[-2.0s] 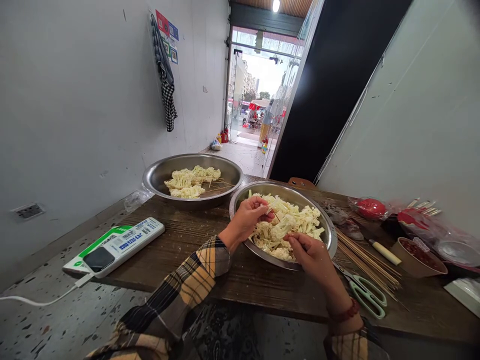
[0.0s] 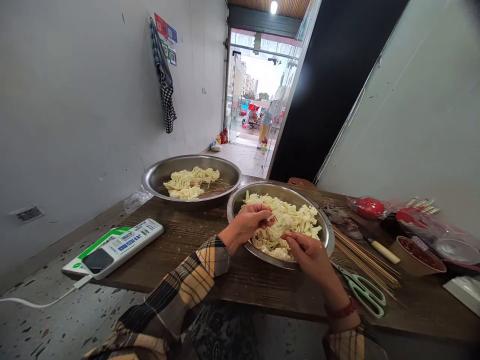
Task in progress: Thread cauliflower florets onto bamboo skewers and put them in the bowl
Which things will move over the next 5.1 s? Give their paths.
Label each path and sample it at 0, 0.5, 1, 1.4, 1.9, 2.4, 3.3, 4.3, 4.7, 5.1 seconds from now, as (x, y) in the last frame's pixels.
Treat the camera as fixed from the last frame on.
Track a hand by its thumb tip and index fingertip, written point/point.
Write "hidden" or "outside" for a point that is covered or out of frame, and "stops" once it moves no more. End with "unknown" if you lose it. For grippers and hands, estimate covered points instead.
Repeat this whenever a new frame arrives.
bamboo skewer with pale florets: (278, 225) (279, 225) (280, 225) (282, 223) (283, 224) (312, 216) (314, 217) (280, 223) stops
pale vegetable floret: hidden hidden hidden hidden hidden hidden (268, 219) (268, 208) (272, 214) (272, 211)
left hand: (276, 214)/(271, 216) (273, 210)/(269, 214) (275, 209)/(271, 213) (282, 217)/(274, 223) (285, 217)/(277, 222) (278, 211)/(276, 213) (266, 225)/(269, 223) (270, 205)/(265, 207) (275, 212)/(271, 211) (272, 206)/(268, 206)
right hand: (288, 238)/(280, 239) (288, 240)/(278, 238) (289, 239)/(281, 240) (289, 237)/(284, 243) (290, 236)/(285, 242) (313, 228)/(303, 228) (316, 230)/(304, 230) (288, 238)/(280, 244) stops

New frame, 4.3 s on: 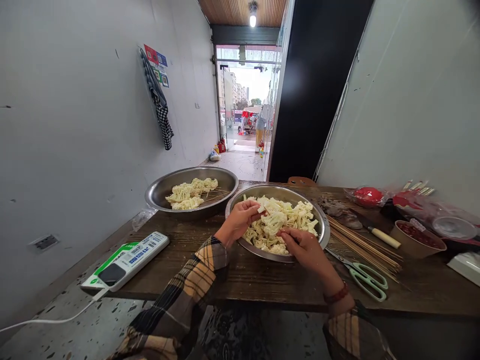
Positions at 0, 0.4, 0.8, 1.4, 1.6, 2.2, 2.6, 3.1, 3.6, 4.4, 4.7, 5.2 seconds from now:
bamboo skewer with pale florets: (274, 221) (273, 221) (274, 220) (273, 220) (274, 220) (274, 220) (274, 220) (278, 220) (278, 220) (288, 212) (296, 208) (306, 208)
pale vegetable floret: (261, 208) (265, 213) (265, 210) (264, 207) (265, 207) (266, 210) (267, 211) (273, 213) (275, 214) hidden hidden hidden
left hand: (262, 205)/(259, 207) (267, 211)/(265, 210) (264, 206)/(262, 207) (261, 204)/(259, 206) (262, 204)/(259, 206) (265, 208)/(262, 209) (266, 210)/(263, 212) (274, 213)/(272, 216) (275, 213)/(275, 220) (271, 204)/(274, 208) (271, 205)/(270, 207) (269, 215)/(269, 219)
right hand: (282, 233)/(276, 241) (282, 233)/(277, 239) (283, 234)/(277, 239) (282, 234)/(277, 238) (283, 233)/(278, 240) (282, 234)/(278, 239) (284, 234)/(278, 239) (287, 233)/(282, 236) (283, 234)/(281, 241) (295, 228)/(288, 228) (300, 226)/(291, 225) (307, 225)/(299, 225)

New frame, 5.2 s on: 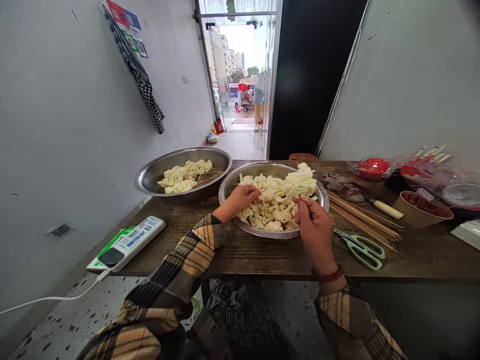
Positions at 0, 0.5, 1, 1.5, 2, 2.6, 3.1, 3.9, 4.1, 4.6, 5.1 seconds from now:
bamboo skewer with pale florets: (299, 184) (301, 182) (306, 182) (306, 183) (301, 184) (278, 196) (264, 198) stops
pale vegetable floret: hidden hidden hidden (258, 194) (254, 188) (252, 193) (253, 188) stops
left hand: (262, 194)/(261, 197) (260, 199)/(268, 191) (259, 201)/(262, 199) (256, 201)/(263, 194) (260, 187)/(254, 189) (256, 182)/(254, 184) (254, 186)/(256, 182) (250, 185)/(254, 179) (252, 188)/(254, 178) (250, 186)/(250, 178) (253, 189)/(254, 181)
right hand: (299, 202)/(292, 202) (305, 198)/(298, 199) (309, 200)/(300, 201) (309, 200)/(300, 200) (305, 203)/(297, 202) (287, 210)/(281, 215) (274, 213)/(271, 220) (276, 214)/(270, 212) stops

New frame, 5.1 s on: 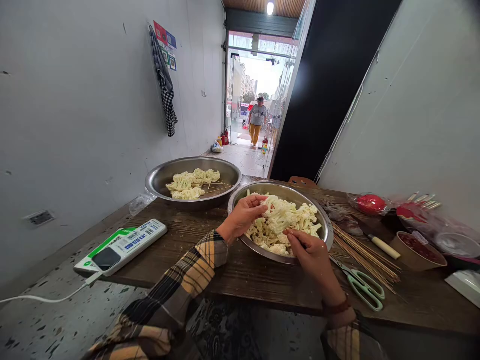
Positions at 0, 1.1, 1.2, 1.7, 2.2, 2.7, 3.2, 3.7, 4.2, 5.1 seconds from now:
bamboo skewer with pale florets: (279, 217) (281, 218) (281, 218) (282, 219) (283, 219) (286, 206) (282, 206) (288, 203) (291, 205) (288, 210)
left hand: (269, 208)/(269, 200) (274, 213)/(269, 207) (274, 213)/(269, 207) (275, 216)/(272, 211) (278, 217)/(275, 210) (293, 215)/(286, 206) (292, 208)/(281, 203) (298, 208)/(288, 203) (299, 212)/(289, 204) (288, 199)/(280, 193)
right hand: (289, 236)/(283, 232) (292, 238)/(286, 238) (293, 239)/(286, 238) (293, 239)/(286, 239) (294, 235)/(287, 238) (295, 227)/(289, 233) (291, 230)/(282, 229) (296, 229)/(285, 225) (297, 229)/(285, 232) (295, 233)/(284, 233)

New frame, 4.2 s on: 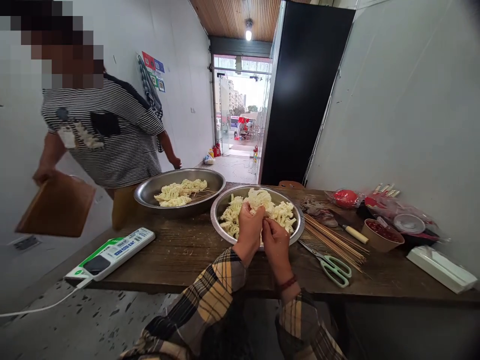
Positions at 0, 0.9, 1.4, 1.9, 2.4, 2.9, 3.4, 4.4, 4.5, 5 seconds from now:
left hand: (265, 207)/(259, 201) (255, 196)/(251, 193) (256, 193)/(252, 194) (258, 196)/(252, 200) (260, 191)/(261, 197) (261, 194)/(257, 196) (258, 193)/(254, 198) stops

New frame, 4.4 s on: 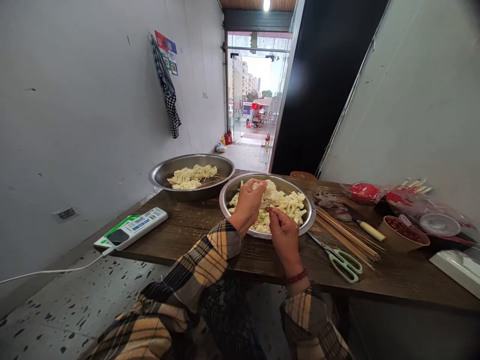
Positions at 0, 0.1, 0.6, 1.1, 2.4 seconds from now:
bamboo skewer with pale florets: (268, 194) (267, 194) (266, 194) (267, 189) (249, 186)
left hand: (269, 182)/(264, 186) (269, 182)/(264, 186) (266, 181)/(263, 185) (246, 182)/(255, 189) (211, 187)/(216, 189)
right hand: (271, 213)/(264, 209) (271, 213)/(264, 210) (269, 211)/(261, 211) (273, 204)/(267, 206) (262, 201)/(261, 198)

